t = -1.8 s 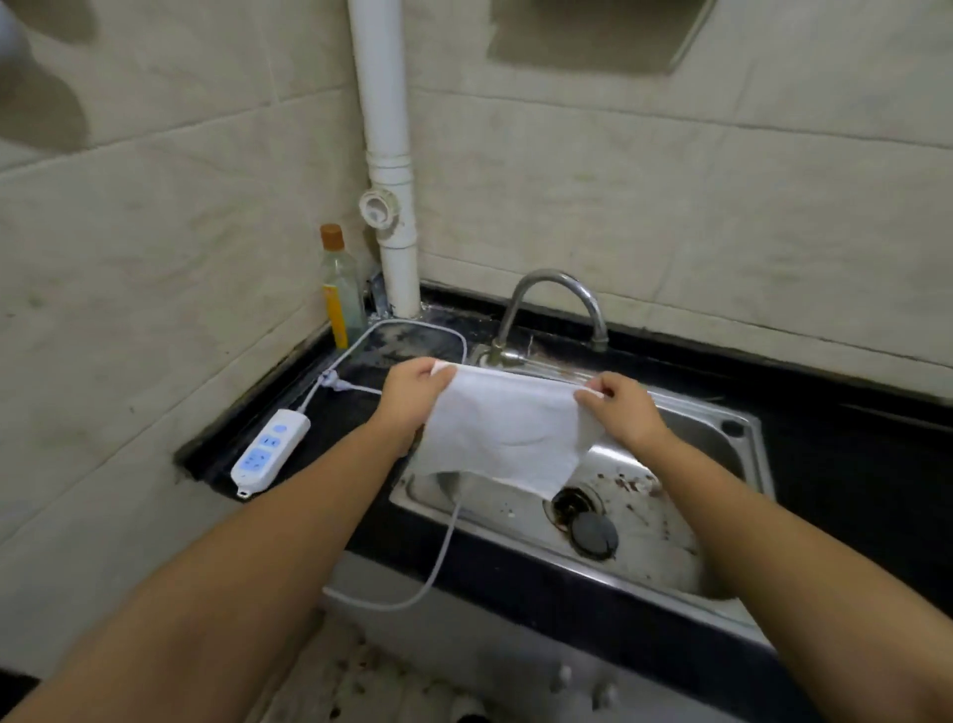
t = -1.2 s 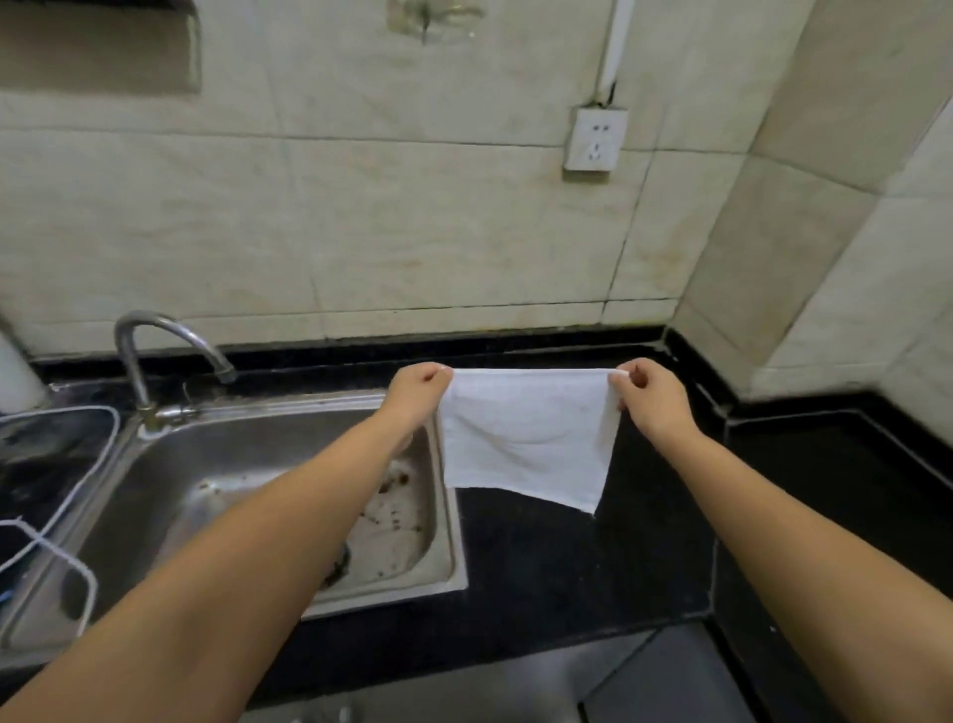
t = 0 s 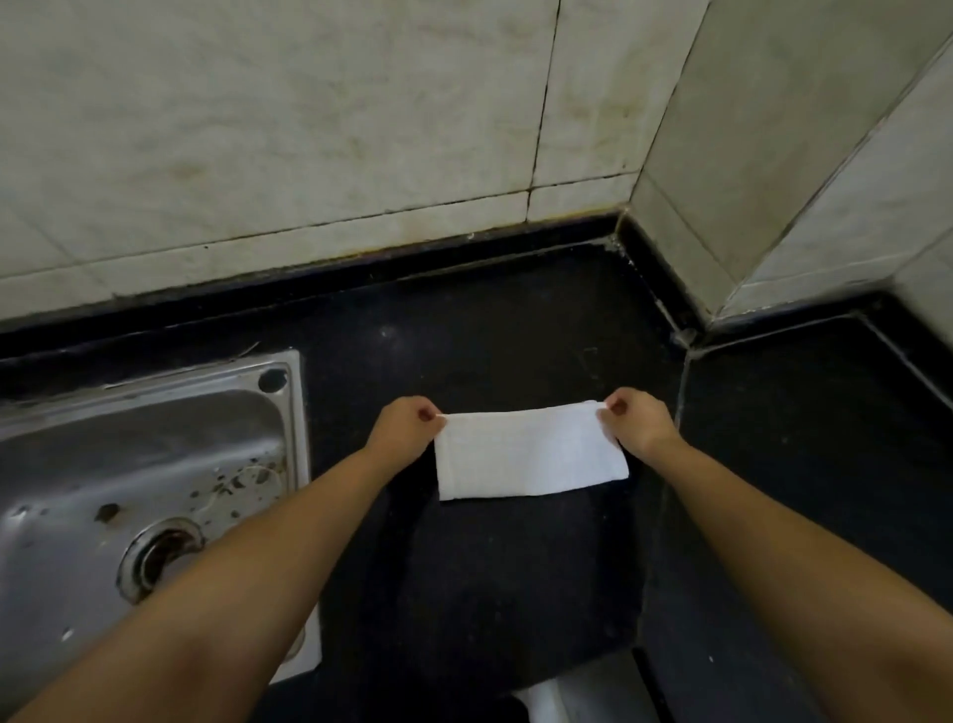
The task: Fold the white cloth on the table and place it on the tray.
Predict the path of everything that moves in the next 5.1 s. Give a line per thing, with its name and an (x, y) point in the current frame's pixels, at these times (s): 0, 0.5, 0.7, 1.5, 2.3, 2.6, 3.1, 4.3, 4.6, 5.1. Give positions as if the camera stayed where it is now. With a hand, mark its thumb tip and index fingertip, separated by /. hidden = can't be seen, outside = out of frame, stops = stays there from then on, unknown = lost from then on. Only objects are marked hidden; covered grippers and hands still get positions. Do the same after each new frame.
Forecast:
white cloth: (529, 450) (535, 443) (527, 451) (549, 444) (553, 446) (567, 427) (776, 563) hidden hidden hidden
left hand: (438, 416)/(440, 425) (437, 431)/(441, 424) (436, 443)/(435, 440) (555, 377)/(558, 391) (526, 432)/(506, 428) (536, 413)/(529, 417) (758, 533)/(760, 530) unknown
right hand: (602, 409)/(603, 414) (492, 456)/(487, 449) (433, 532)/(447, 493) (595, 446)/(594, 449) (581, 426)/(596, 414) (594, 420)/(601, 419) (843, 596)/(842, 600) unknown

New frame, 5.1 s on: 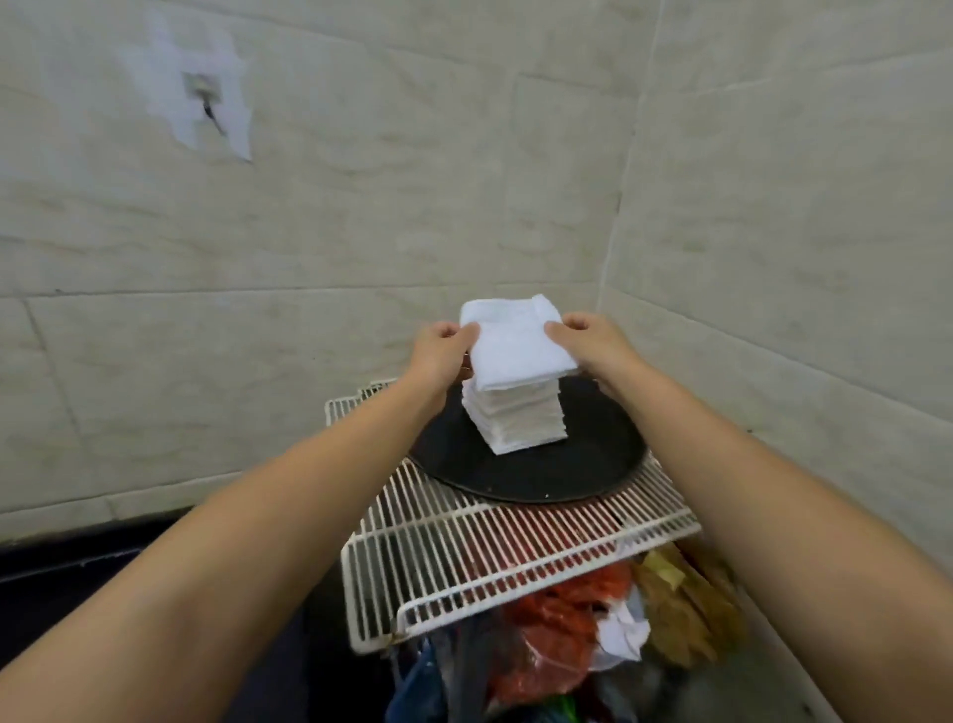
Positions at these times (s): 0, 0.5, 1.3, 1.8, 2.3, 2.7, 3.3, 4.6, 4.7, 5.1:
left hand: (474, 329)/(471, 344) (472, 324)/(462, 339) (487, 306)/(503, 345) (488, 338)/(507, 355) (455, 337)/(492, 368) (481, 331)/(511, 362) (510, 271)/(526, 295) (470, 351)/(488, 380) (469, 350)/(499, 369) (458, 366)/(505, 382)
right hand: (546, 327)/(549, 341) (523, 320)/(528, 330) (527, 308)/(528, 330) (539, 332)/(518, 348) (588, 369)/(574, 382) (571, 381)/(591, 386) (594, 369)/(617, 374) (549, 346)/(518, 368) (543, 345)/(512, 368) (563, 349)/(537, 369)

